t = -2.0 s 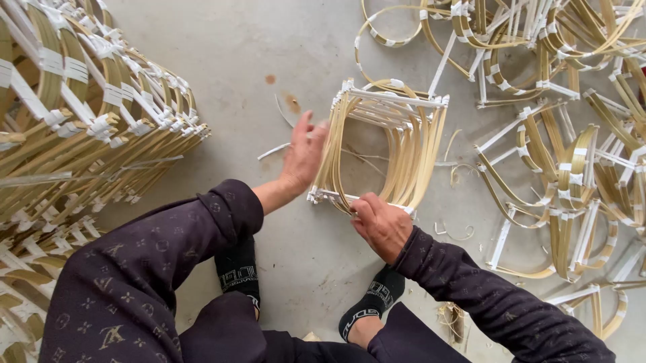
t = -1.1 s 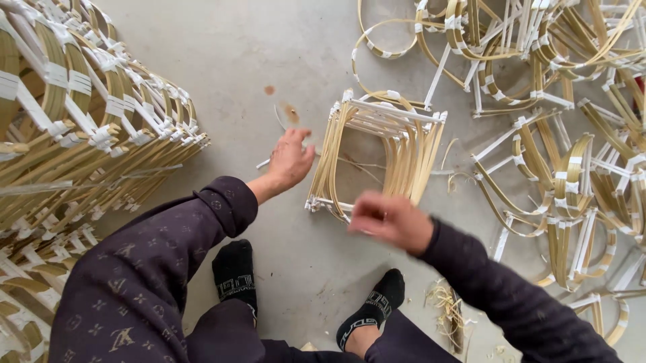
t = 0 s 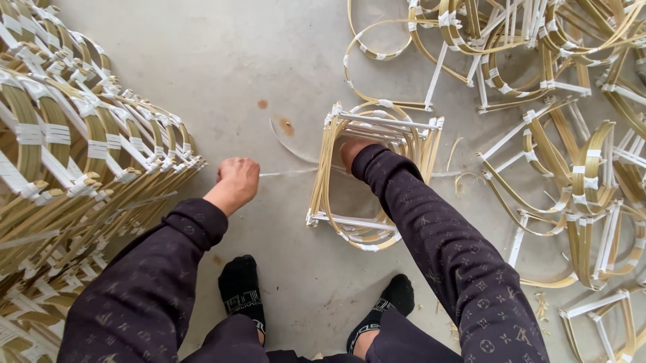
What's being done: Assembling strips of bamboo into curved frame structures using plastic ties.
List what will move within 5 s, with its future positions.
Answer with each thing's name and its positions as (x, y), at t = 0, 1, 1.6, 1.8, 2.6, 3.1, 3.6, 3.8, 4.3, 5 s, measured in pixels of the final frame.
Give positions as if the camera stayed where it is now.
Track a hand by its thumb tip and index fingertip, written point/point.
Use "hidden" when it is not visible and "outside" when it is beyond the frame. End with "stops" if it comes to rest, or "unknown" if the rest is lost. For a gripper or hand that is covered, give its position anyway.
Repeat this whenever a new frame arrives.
white plastic tie: (275, 174) (311, 163) (343, 158) (344, 170) (362, 178) (342, 162) (334, 172) (337, 161) (338, 163) (323, 162)
left hand: (246, 181)/(250, 180) (298, 156)/(305, 151) (324, 150)/(328, 150) (333, 163)/(341, 159) (338, 186)/(351, 176) (302, 155)/(311, 162) (307, 160)/(304, 174) (309, 145)/(310, 157) (324, 155)/(330, 160) (306, 155)/(310, 151)
right hand: (352, 160)/(352, 160) (366, 164)/(347, 158) (345, 165)/(341, 155) (342, 170)/(337, 161) (336, 172)/(331, 170) (351, 150)/(344, 153) (348, 158)/(348, 167) (356, 142)/(349, 151) (316, 162)/(319, 157) (316, 168)/(314, 159)

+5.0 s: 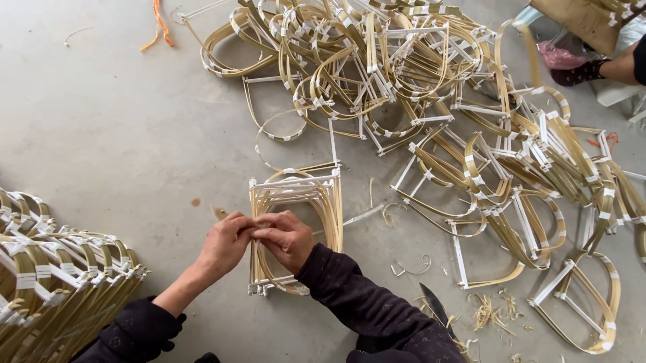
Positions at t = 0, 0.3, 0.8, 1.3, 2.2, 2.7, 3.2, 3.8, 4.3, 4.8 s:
stack of nested bamboo frames: (296, 232) (296, 232) (296, 232) (296, 232) (296, 232) (273, 222) (264, 220) (285, 223) stops
white plastic tie: (254, 227) (259, 224) (265, 227) (262, 219) (252, 212) stops
white plastic tie: (363, 215) (363, 215) (363, 215) (363, 215) (363, 215) (334, 223) (360, 219) (347, 210) (341, 224) (341, 224)
left hand: (254, 230)/(257, 226) (253, 229)/(258, 224) (265, 226)/(266, 221) (265, 223)/(261, 219) (295, 224)/(295, 215) (290, 231)/(293, 225) (297, 229)/(293, 224) (308, 212)/(302, 227) (338, 233)/(344, 221) (335, 236)/(342, 230)
right hand: (259, 236)/(254, 229) (265, 223)/(263, 219) (282, 224)/(278, 221) (279, 216)/(273, 220) (311, 181)/(308, 167) (345, 225)/(348, 220) (383, 218)/(372, 217) (366, 202)/(363, 199) (344, 229)/(341, 220) (342, 209)/(341, 205)

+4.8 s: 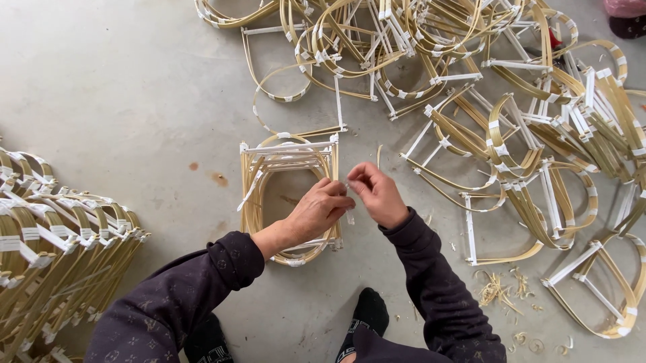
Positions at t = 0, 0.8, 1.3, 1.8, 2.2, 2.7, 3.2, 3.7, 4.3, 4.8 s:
white plastic tie: (349, 200) (348, 200) (346, 190) (334, 179) (327, 186) (344, 185) (347, 190) (363, 182) (366, 189) (372, 197)
left hand: (344, 211)/(351, 205) (344, 203)/(347, 200) (337, 211)/(347, 204) (319, 188)/(333, 194) (317, 190)/(322, 202) (322, 184)/(334, 190) (338, 191)/(332, 209) (351, 191)/(350, 195) (363, 202)/(365, 185) (348, 204)/(345, 203)
right hand: (353, 183)/(352, 178) (340, 204)/(344, 200) (352, 191)/(344, 197) (341, 167)/(338, 162) (332, 172)/(333, 167) (368, 182)/(362, 183) (357, 170)/(358, 174) (366, 188)/(361, 183) (345, 199)/(343, 198) (354, 202)/(352, 202)

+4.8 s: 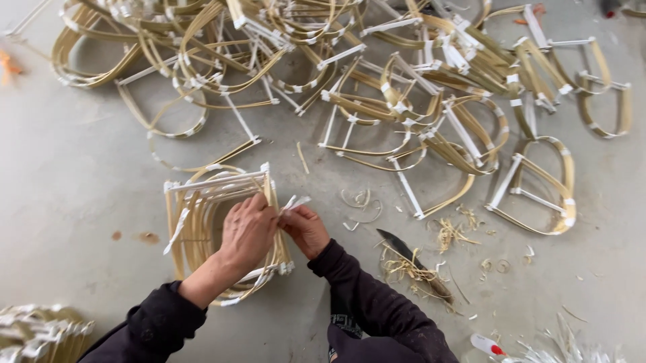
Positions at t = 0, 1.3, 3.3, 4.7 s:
stack of nested bamboo frames: (226, 234) (226, 234) (193, 241) hidden
white plastic tie: (176, 232) (176, 232) (163, 202) hidden
white plastic tie: (293, 205) (274, 218) hidden hidden
left hand: (275, 220)/(273, 220) (266, 219)/(266, 217) (210, 311)/(190, 305) (221, 319)/(216, 283)
right hand: (289, 213)/(287, 213) (283, 217)/(272, 218) (309, 224)/(306, 219) (367, 261)/(364, 255)

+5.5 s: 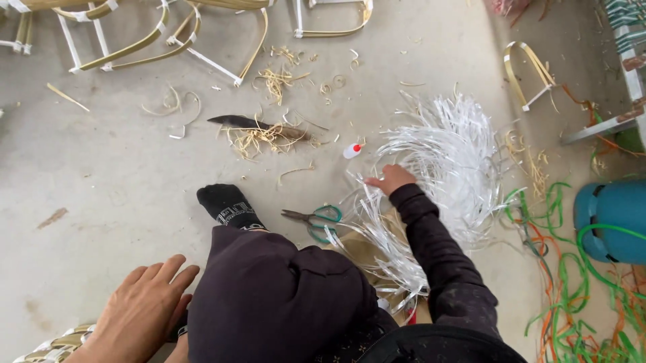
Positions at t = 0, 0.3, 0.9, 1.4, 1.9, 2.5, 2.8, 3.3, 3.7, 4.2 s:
small bunch of white plastic ties: (365, 184) (348, 184) (168, 230) outside outside hidden outside outside outside (41, 322)
wooden-handled knife: (258, 126) (258, 126) (258, 126) (258, 126) (258, 151) (281, 136) (341, 108) (362, 105) (344, 103) (293, 149)
left hand: (187, 297)/(197, 268) (188, 273)/(191, 249) (221, 221)/(233, 221) outside outside outside outside outside outside (90, 258)/(85, 259)
right hand: (366, 181)/(386, 178) (347, 178)/(351, 178) (212, 235)/(196, 209) (435, 235)/(437, 230) (305, 168)/(299, 159) (308, 154)/(307, 159) (350, 146)/(341, 139) (383, 129)/(376, 124) (341, 139)/(343, 133) (219, 184)/(186, 153)

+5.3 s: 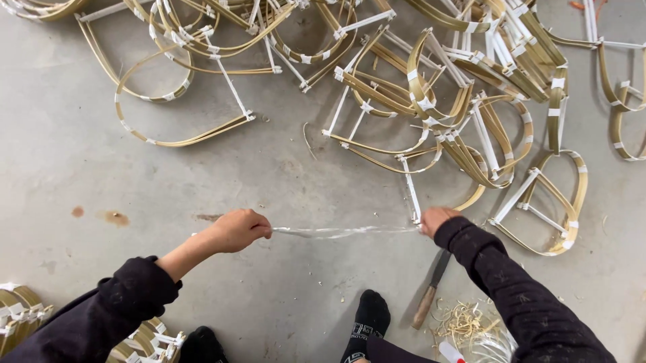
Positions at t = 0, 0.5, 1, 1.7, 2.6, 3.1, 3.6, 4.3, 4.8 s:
small bunch of white plastic ties: (338, 232) (325, 231) (285, 223) (287, 230) stops
D-shaped bamboo frame: (378, 123) (373, 116) (295, 224) stops
D-shaped bamboo frame: (392, 144) (392, 144) (392, 144) (301, 202) (294, 236) stops
D-shaped bamboo frame: (436, 81) (436, 81) (436, 81) (436, 81) (330, 124) (386, 91) (302, 279) (290, 243) (290, 243)
D-shaped bamboo frame: (384, 76) (384, 76) (384, 76) (384, 76) (313, 145) (297, 127) (285, 165) (320, 184) (295, 241)
left hand: (267, 230)/(268, 236) (264, 225)/(263, 226) (246, 219)/(244, 211) (247, 195)/(262, 201) (250, 199)/(251, 195) (261, 115)/(252, 100) (283, 116)/(278, 101) (256, 161)/(265, 132) (264, 195)/(278, 190)
right hand: (417, 225)/(418, 217) (377, 152)/(370, 143) (354, 217)/(335, 209) (348, 208)/(340, 200) (377, 164)/(379, 147) (393, 153)/(399, 144) (360, 264)/(352, 259) (366, 189)/(357, 180) (341, 288)/(328, 274)

